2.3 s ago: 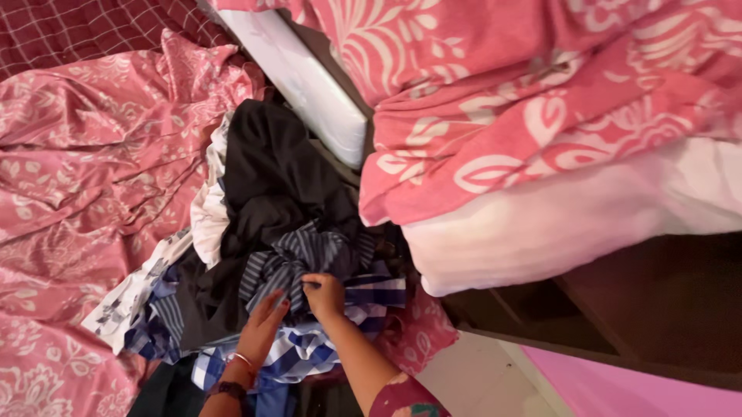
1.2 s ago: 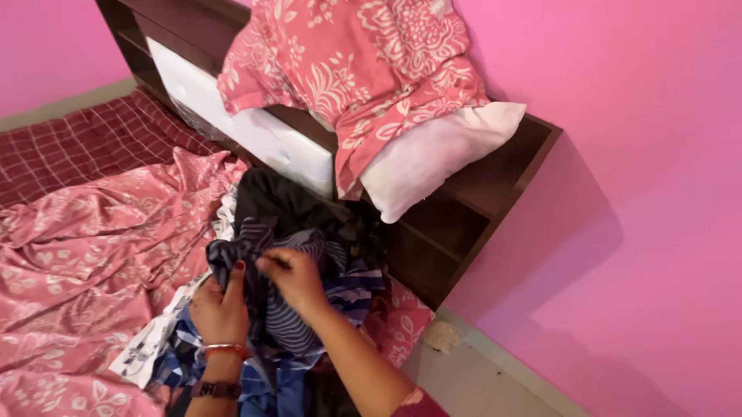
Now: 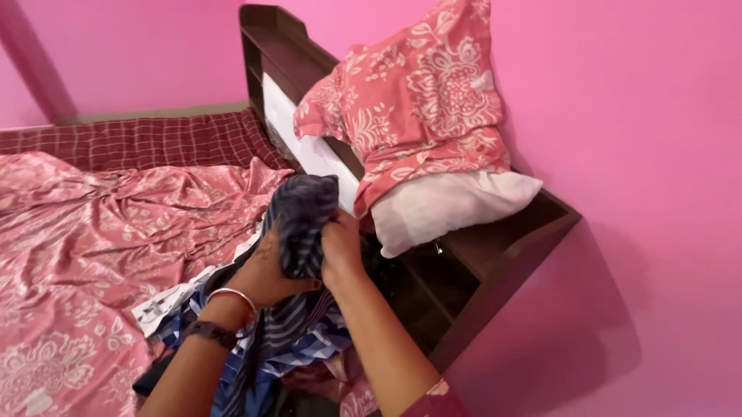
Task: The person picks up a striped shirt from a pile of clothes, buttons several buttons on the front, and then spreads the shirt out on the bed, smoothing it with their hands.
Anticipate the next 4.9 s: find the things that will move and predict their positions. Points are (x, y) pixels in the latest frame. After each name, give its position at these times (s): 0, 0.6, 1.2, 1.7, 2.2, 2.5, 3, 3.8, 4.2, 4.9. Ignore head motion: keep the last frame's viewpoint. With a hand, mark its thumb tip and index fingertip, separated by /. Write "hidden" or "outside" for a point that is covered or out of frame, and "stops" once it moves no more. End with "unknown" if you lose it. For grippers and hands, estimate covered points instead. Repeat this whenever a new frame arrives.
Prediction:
dark blue striped shirt: (296, 255) (233, 266) outside outside outside outside outside outside outside outside
left hand: (314, 273)/(290, 203) (201, 213)/(177, 209) (35, 317)/(5, 260) outside outside outside unknown
right hand: (316, 224)/(307, 204) (280, 239)/(280, 235) (33, 264)/(48, 270) outside outside outside unknown

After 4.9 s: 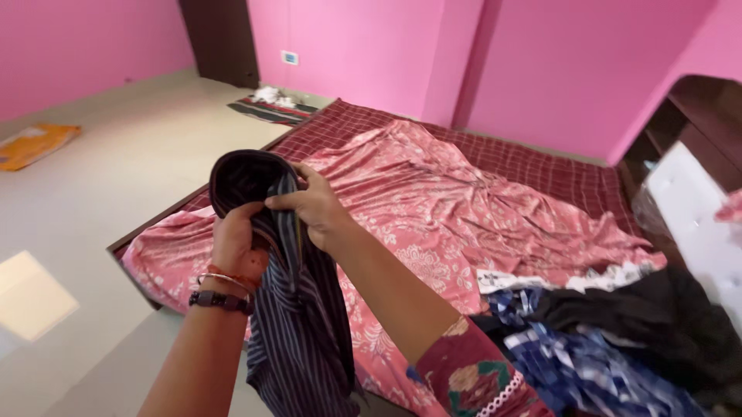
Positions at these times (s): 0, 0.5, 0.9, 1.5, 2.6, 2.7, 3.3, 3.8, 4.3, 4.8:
dark blue striped shirt: (296, 295) (275, 281) (269, 288) (313, 256) (338, 242) (340, 247) (342, 263) (344, 247) (341, 251) (337, 262)
left hand: (253, 196)/(262, 184) (230, 213)/(222, 212) (246, 171)/(263, 177) (271, 149)/(265, 139) (330, 195)/(324, 184) (328, 208)/(322, 201) (347, 239)/(344, 230) (343, 236)/(337, 230) (336, 235)/(335, 236) (335, 245)/(335, 241)
right hand: (269, 193)/(276, 162) (313, 190)/(304, 162) (332, 193)/(332, 192) (344, 161)/(350, 158) (360, 209)/(373, 199) (358, 222)/(369, 208) (352, 243)/(356, 232) (351, 235)/(355, 232) (346, 231)/(352, 231) (347, 235)/(349, 236)

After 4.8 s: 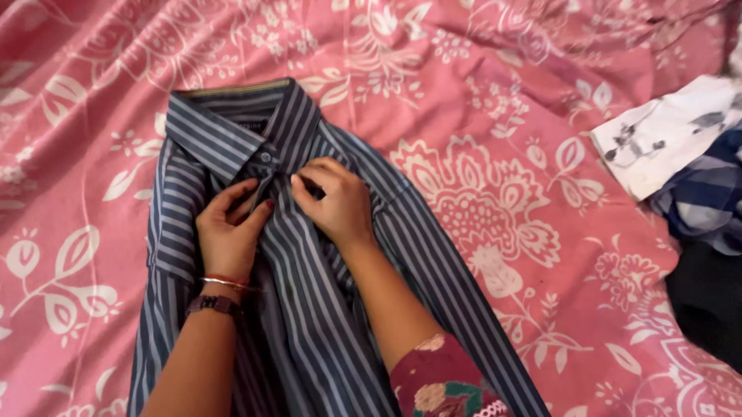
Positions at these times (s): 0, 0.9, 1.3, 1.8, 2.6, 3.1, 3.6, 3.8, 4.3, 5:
dark blue striped shirt: (307, 272) (283, 220) (288, 219) (287, 211) (273, 200) (277, 198) (284, 200) (287, 200) (276, 187) (286, 190)
left hand: (267, 207)/(256, 186) (248, 164)/(242, 158) (252, 156)/(249, 144) (250, 148)/(240, 147) (237, 135)/(232, 159) (230, 118)/(224, 130) (269, 126)/(255, 111) (275, 123)/(268, 117) (247, 89)/(230, 96) (290, 103)/(271, 107)
right hand: (294, 179)/(302, 175) (284, 151)/(297, 142) (287, 154)/(284, 130) (264, 165)/(283, 142) (259, 157)/(274, 125) (294, 137)/(287, 132) (258, 135)/(273, 105) (261, 118)/(284, 100) (308, 94)/(320, 87) (306, 105)/(308, 106)

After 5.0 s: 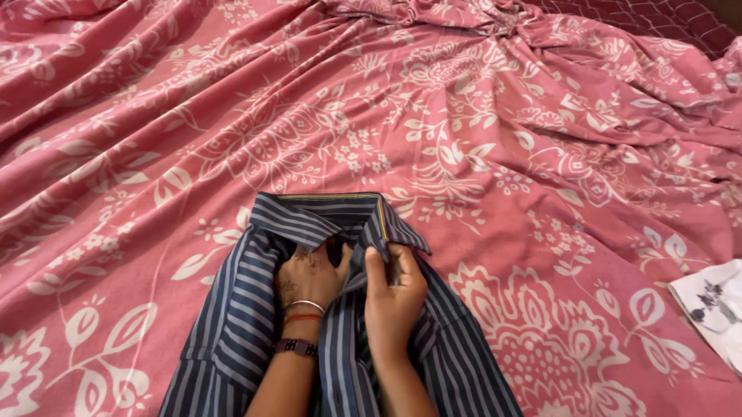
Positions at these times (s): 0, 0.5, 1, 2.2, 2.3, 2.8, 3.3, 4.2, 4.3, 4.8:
dark blue striped shirt: (336, 324) (326, 334) (322, 339) (340, 351) (341, 354) (348, 378) (342, 382) (337, 416) outside outside
left hand: (345, 243)/(327, 245) (333, 252)/(322, 236) (328, 252)/(322, 243) (330, 258)/(329, 260) (335, 266)/(334, 263) (328, 274)/(328, 273) (318, 294)/(317, 294) (315, 318)/(310, 325) (319, 327)/(312, 332) (351, 371)/(349, 368)
right hand: (369, 249)/(370, 250) (344, 254)/(349, 255) (342, 260)/(353, 257) (348, 271)/(341, 265) (343, 275)/(337, 271) (340, 278)/(347, 277) (332, 295)/(338, 290) (331, 311)/(337, 307) (339, 323)/(345, 321) (364, 371)/(368, 370)

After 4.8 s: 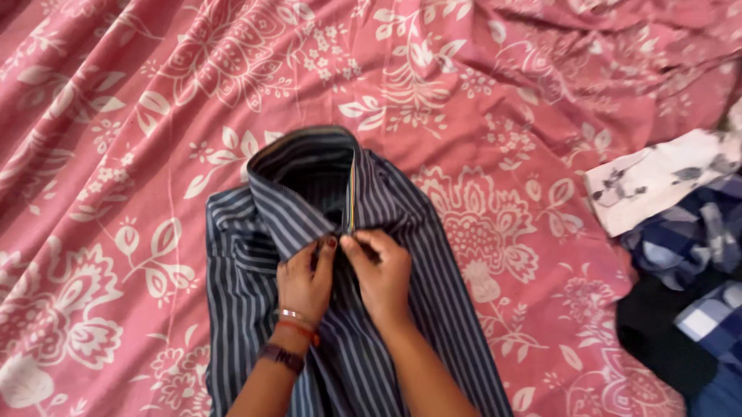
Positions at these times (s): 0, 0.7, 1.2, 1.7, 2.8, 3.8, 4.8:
dark blue striped shirt: (342, 295) (341, 316) (346, 328) (344, 311) (339, 309) (331, 309) (356, 361)
left hand: (332, 238)/(331, 236) (320, 242)/(320, 233) (342, 245)/(328, 231) (317, 253)/(316, 230) (312, 261)/(308, 252) (307, 256)/(301, 262) (329, 321)/(322, 323)
right hand: (344, 239)/(349, 238) (338, 248)/(338, 243) (339, 232)/(342, 227) (350, 258)/(354, 233) (316, 253)/(340, 247) (326, 249)/(325, 240) (340, 320)/(342, 312)

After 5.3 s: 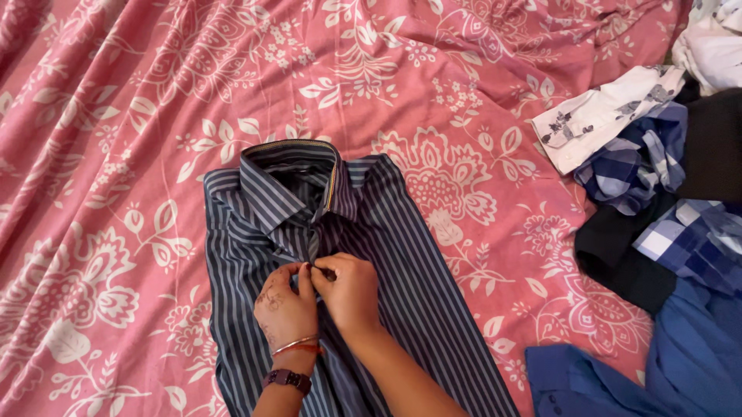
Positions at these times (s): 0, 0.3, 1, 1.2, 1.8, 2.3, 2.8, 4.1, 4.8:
left hand: (302, 263)/(296, 269) (304, 266)/(303, 270) (309, 269)/(306, 269) (316, 267)/(308, 271) (294, 261)/(295, 264) (307, 254)/(307, 244) (305, 277)/(306, 260) (291, 276)/(288, 259) (314, 291)/(301, 289)
right hand: (311, 265)/(316, 260) (314, 266)/(320, 257) (322, 267)/(319, 265) (316, 268)/(318, 265) (304, 270)/(309, 263) (329, 241)/(325, 235) (310, 274)/(336, 258) (314, 276)/(324, 256) (331, 285)/(330, 259)

